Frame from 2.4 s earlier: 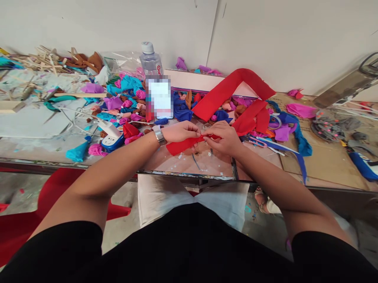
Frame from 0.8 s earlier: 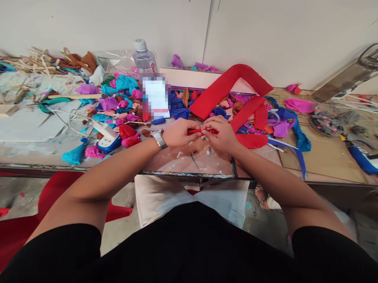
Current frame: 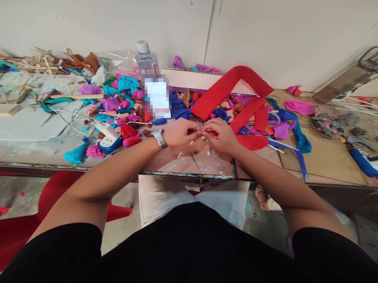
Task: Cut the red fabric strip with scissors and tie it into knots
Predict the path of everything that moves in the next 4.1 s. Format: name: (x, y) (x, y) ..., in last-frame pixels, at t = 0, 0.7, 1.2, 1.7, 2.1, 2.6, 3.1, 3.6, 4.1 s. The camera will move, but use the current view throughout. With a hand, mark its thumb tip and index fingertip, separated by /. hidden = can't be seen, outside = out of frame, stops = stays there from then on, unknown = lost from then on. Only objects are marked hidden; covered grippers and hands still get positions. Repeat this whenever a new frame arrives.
red fabric strip: (201, 133) (201, 134) (202, 134) (201, 134) (201, 131) (200, 122) (202, 130) (201, 136) (201, 136)
left hand: (200, 133)/(196, 138) (200, 135)/(199, 139) (198, 135)/(198, 139) (195, 135)/(195, 139) (190, 131)/(192, 133) (182, 115)/(188, 116) (199, 131)/(195, 130) (200, 139)/(196, 142) (201, 139)/(196, 144)
right hand: (201, 133)/(204, 134) (204, 134)/(206, 135) (204, 134)/(205, 135) (206, 134)/(208, 134) (208, 132)/(210, 133) (214, 125)/(216, 127) (207, 130)/(209, 132) (202, 137)/(203, 137) (201, 136)/(203, 137)

